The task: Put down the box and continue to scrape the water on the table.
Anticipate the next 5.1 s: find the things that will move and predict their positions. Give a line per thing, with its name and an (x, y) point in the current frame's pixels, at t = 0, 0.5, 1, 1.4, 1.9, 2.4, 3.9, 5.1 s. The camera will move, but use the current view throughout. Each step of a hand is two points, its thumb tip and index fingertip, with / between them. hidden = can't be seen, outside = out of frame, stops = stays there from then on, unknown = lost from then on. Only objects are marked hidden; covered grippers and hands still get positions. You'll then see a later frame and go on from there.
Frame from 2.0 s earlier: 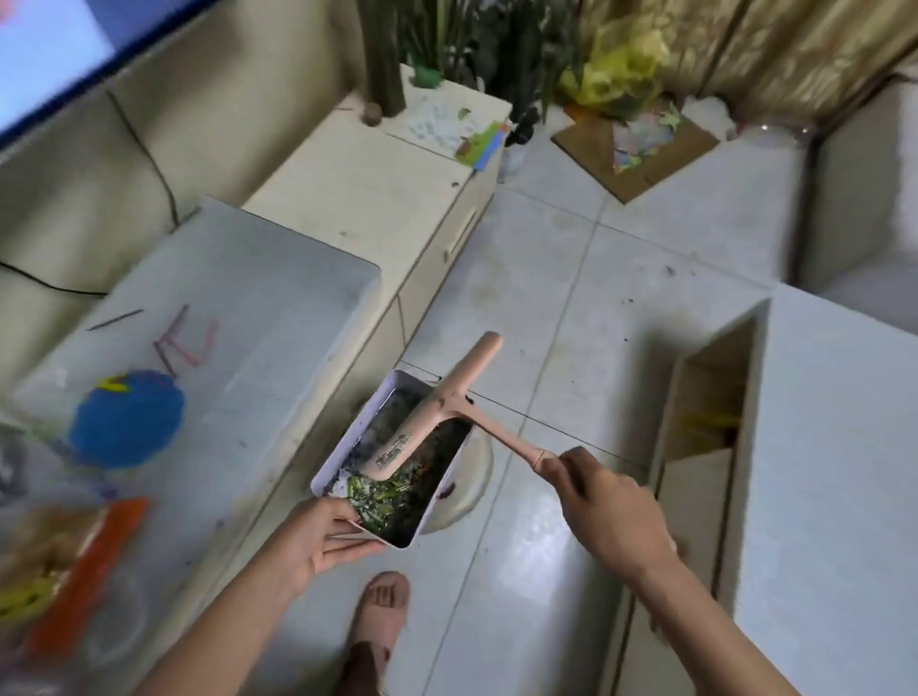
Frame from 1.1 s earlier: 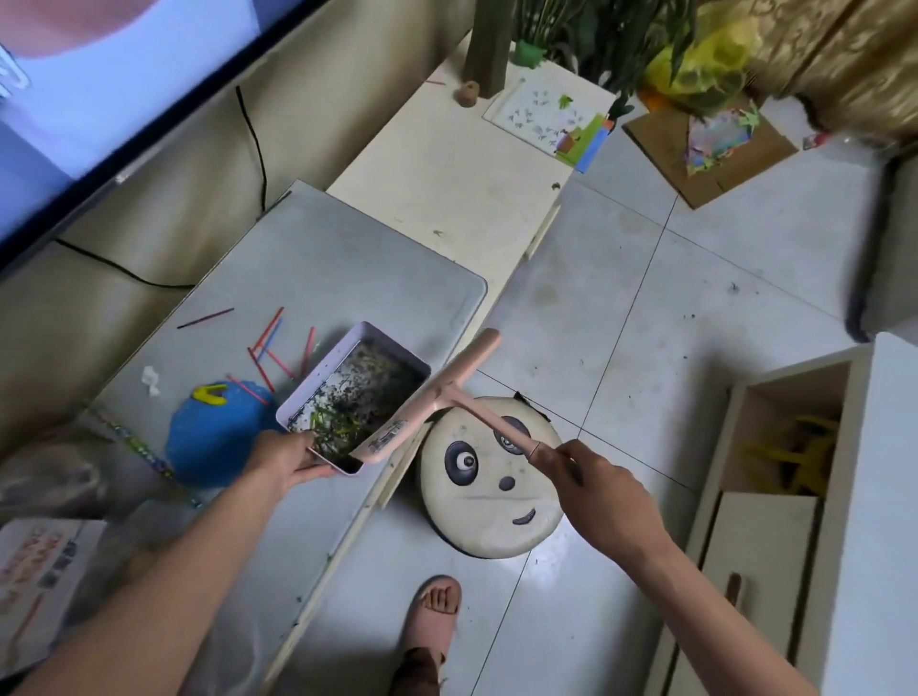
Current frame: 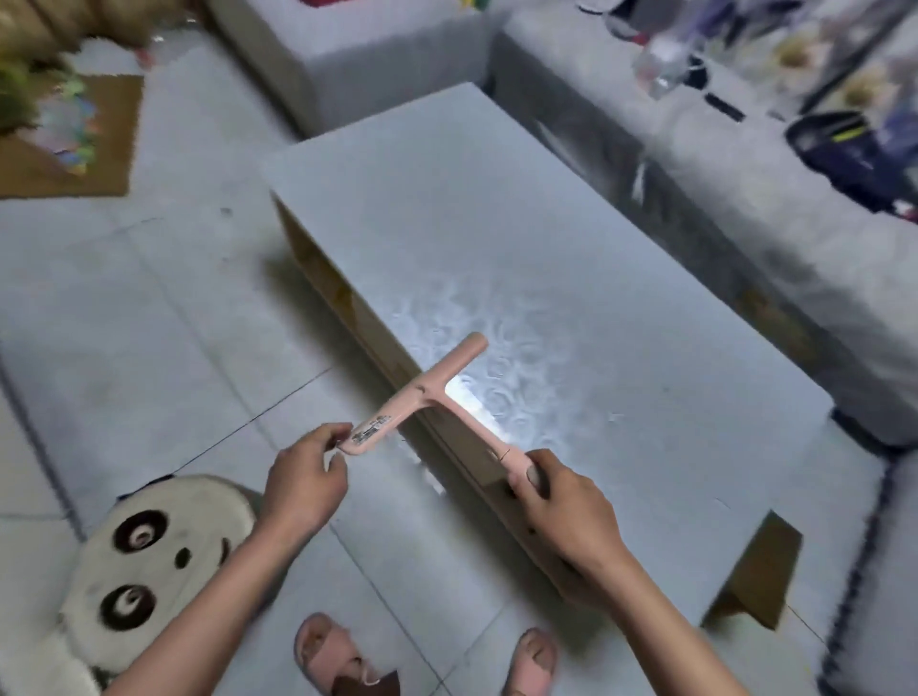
pink squeegee: (438, 395) (695, 462) (769, 565) (703, 489) (663, 472) (654, 460) (754, 446) (709, 405)
left hand: (330, 458)/(350, 426) (589, 475)/(585, 452) (596, 497)/(590, 459) (571, 481)/(570, 458) (555, 459)/(549, 434) (534, 463)/(520, 443) (657, 462)/(659, 432) (650, 461)/(652, 436)
right hand: (513, 466)/(519, 462) (764, 519)/(751, 500) (851, 629)/(836, 600) (775, 534)/(759, 509) (732, 507)/(719, 485) (727, 493)/(715, 476) (818, 493)/(807, 476) (772, 421)/(758, 412)

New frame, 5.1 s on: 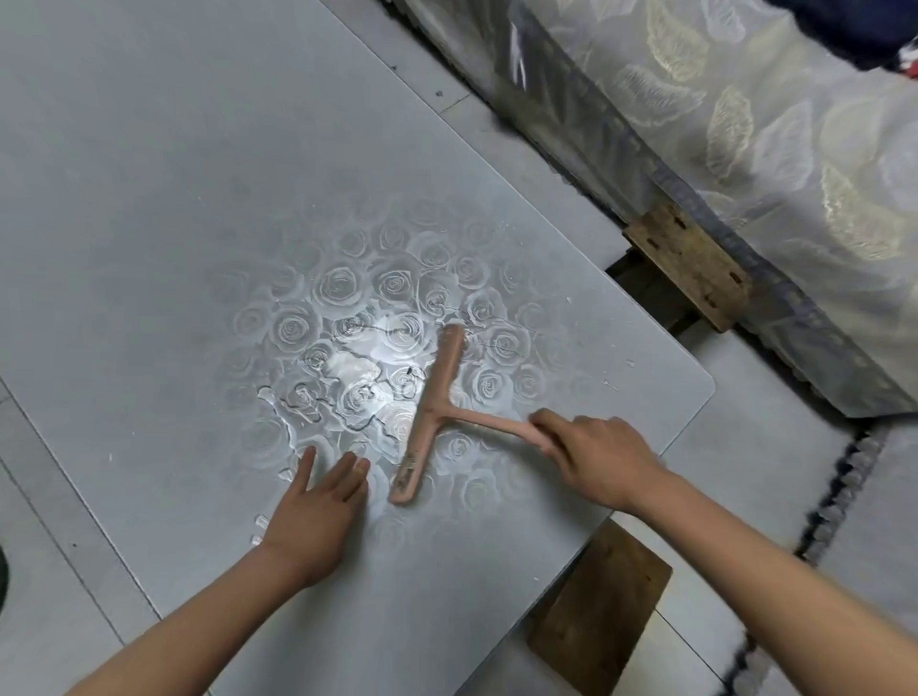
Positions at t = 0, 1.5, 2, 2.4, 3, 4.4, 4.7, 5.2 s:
pink squeegee: (445, 412) (611, 339) (518, 314) (520, 291) (425, 284) (577, 339) (691, 390) (694, 394)
left hand: (331, 511)/(367, 460) (440, 457)/(455, 411) (454, 416)/(475, 381) (370, 473)/(390, 405) (295, 465)/(260, 430) (499, 398)/(473, 364) (500, 409)/(481, 371) (491, 407)/(485, 366)
right hand: (539, 438)/(531, 419) (722, 360)/(701, 346) (603, 316)/(589, 304) (615, 258)/(592, 255) (512, 229)/(487, 229) (686, 366)/(642, 326) (805, 463)/(771, 418) (809, 462)/(769, 412)

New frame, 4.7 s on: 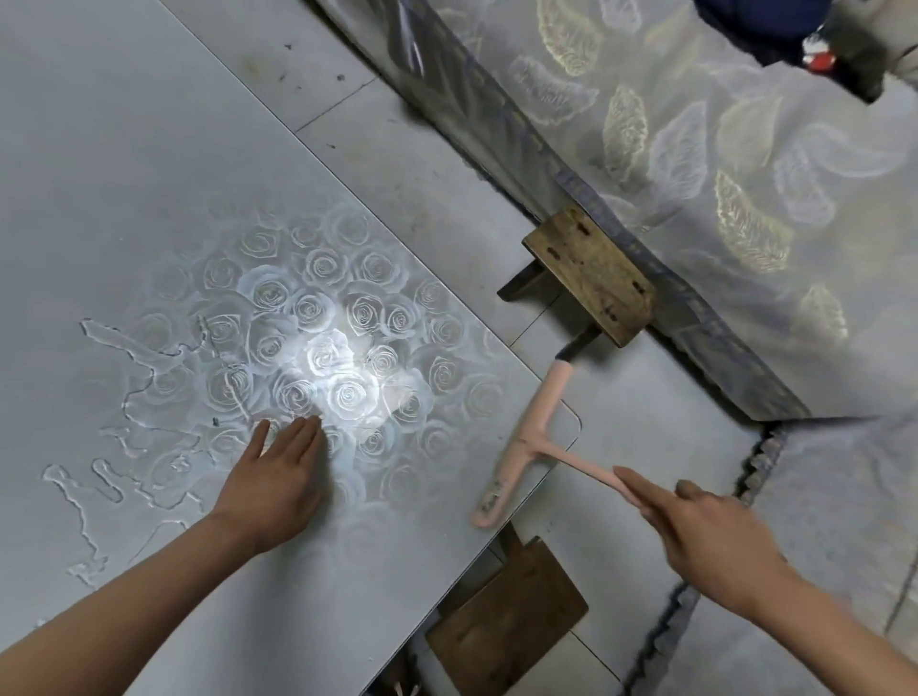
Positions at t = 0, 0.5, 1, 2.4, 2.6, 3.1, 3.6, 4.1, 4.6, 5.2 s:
pink squeegee: (541, 445) (535, 455) (343, 387) (366, 240) (362, 240) (312, 240) (306, 193) (272, 165) (223, 203) (256, 158)
left hand: (325, 481)/(315, 431) (319, 476)/(322, 424) (225, 490)/(230, 412) (177, 313)/(157, 277) (176, 297)/(148, 267) (157, 292)/(155, 274) (144, 301)/(148, 267) (138, 299)/(144, 262) (125, 299)/(146, 261) (25, 259)/(39, 225)
right hand: (641, 530)/(615, 477) (640, 533)/(605, 478) (424, 382)/(399, 356) (430, 191)/(417, 197) (427, 193)/(413, 199) (381, 198)/(365, 204) (364, 141)/(351, 148) (319, 102)/(309, 111) (300, 161)/(290, 179) (288, 107)/(337, 104)

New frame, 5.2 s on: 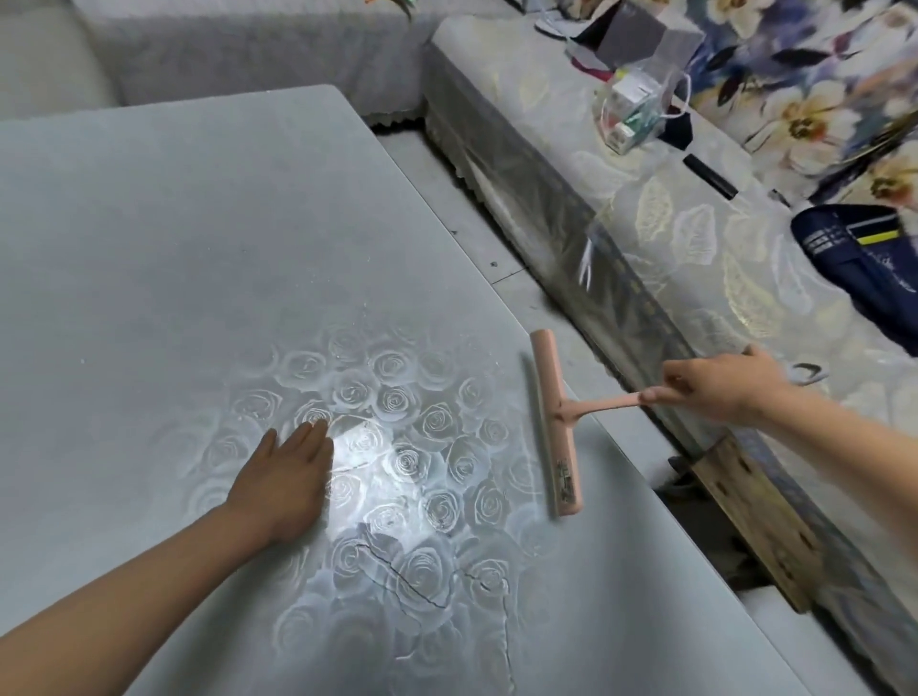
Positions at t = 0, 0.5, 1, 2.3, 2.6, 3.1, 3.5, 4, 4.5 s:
pink squeegee: (571, 410) (567, 379) (450, 431) (353, 353) (286, 460) outside outside outside outside
left hand: (324, 467)/(332, 425) (306, 470)/(318, 459) (301, 462)/(324, 458) (126, 513)/(164, 462) (20, 527)/(48, 484) outside outside outside outside
right hand: (638, 388)/(683, 395) (624, 342)/(658, 346) (494, 375)/(507, 362) (379, 297)/(407, 276) (317, 386)/(346, 362) (27, 267)/(82, 262) outside outside outside

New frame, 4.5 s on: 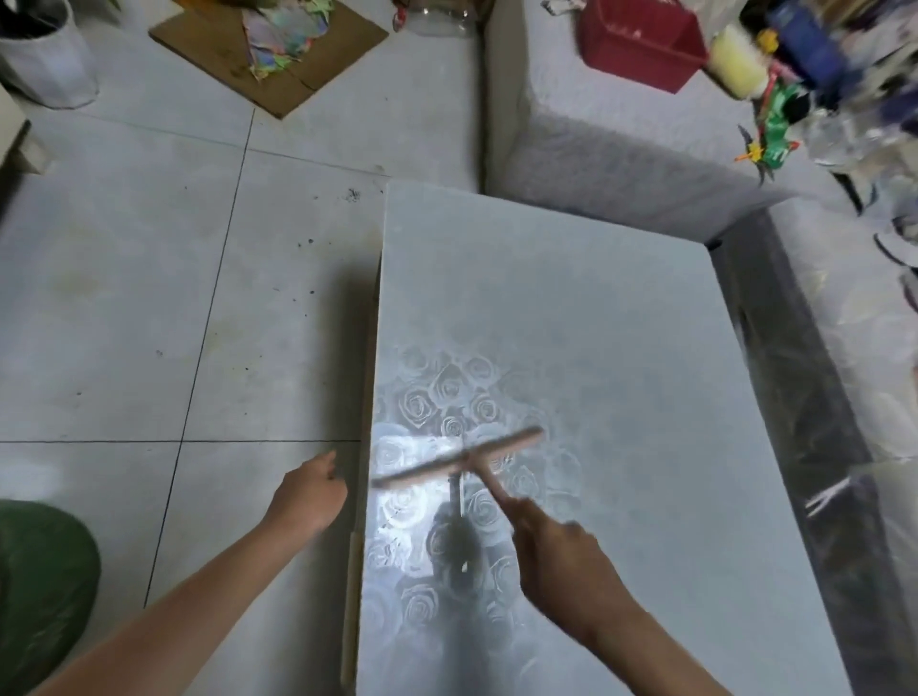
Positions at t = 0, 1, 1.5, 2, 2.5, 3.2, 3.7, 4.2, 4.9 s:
pink squeegee: (478, 464) (489, 441) (580, 597) (564, 695) (430, 615) (515, 577) outside outside (519, 284)
left hand: (330, 475)/(329, 445) (375, 516)/(394, 447) (385, 555)/(415, 492) (348, 601)/(375, 530) (331, 607)/(354, 530) (384, 604)/(421, 545) (420, 642)/(456, 574) outside/(562, 671) (452, 277)/(458, 277)
right hand: (523, 528)/(494, 483) (536, 475)/(510, 438) (616, 651)/(582, 575) outside outside/(455, 610) (561, 636)/(538, 582) outside outside (544, 346)/(545, 322)

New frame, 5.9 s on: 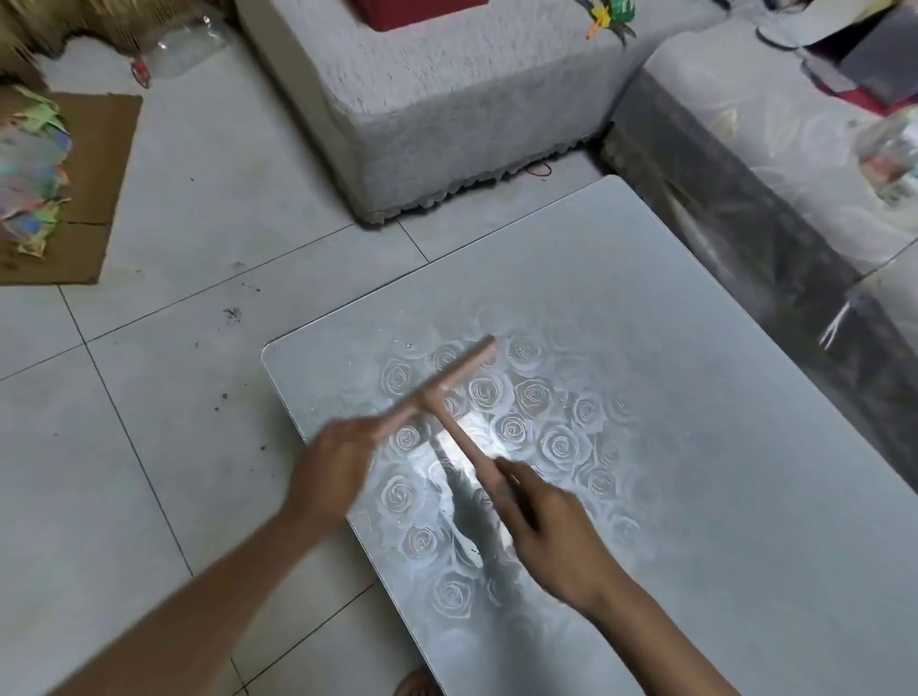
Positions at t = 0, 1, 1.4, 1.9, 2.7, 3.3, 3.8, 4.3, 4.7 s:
pink squeegee: (435, 403) (492, 459) (326, 322) (404, 382) (442, 414) (509, 453) (436, 339) (490, 403) (610, 526)
left hand: (366, 450)/(386, 428) (422, 489)/(436, 453) (260, 364)/(276, 339) (337, 476)/(365, 425) (400, 438)/(417, 427) (468, 473)/(488, 450) (394, 351)/(405, 344) (463, 409)/(468, 413) (406, 433)/(422, 408)
right hand: (490, 484)/(479, 467) (577, 578)/(561, 521) (373, 397)/(368, 362) (443, 474)/(429, 410) (488, 500)/(482, 430) (581, 527)/(569, 479) (473, 381)/(468, 380) (550, 475)/(543, 431) (676, 639)/(672, 583)

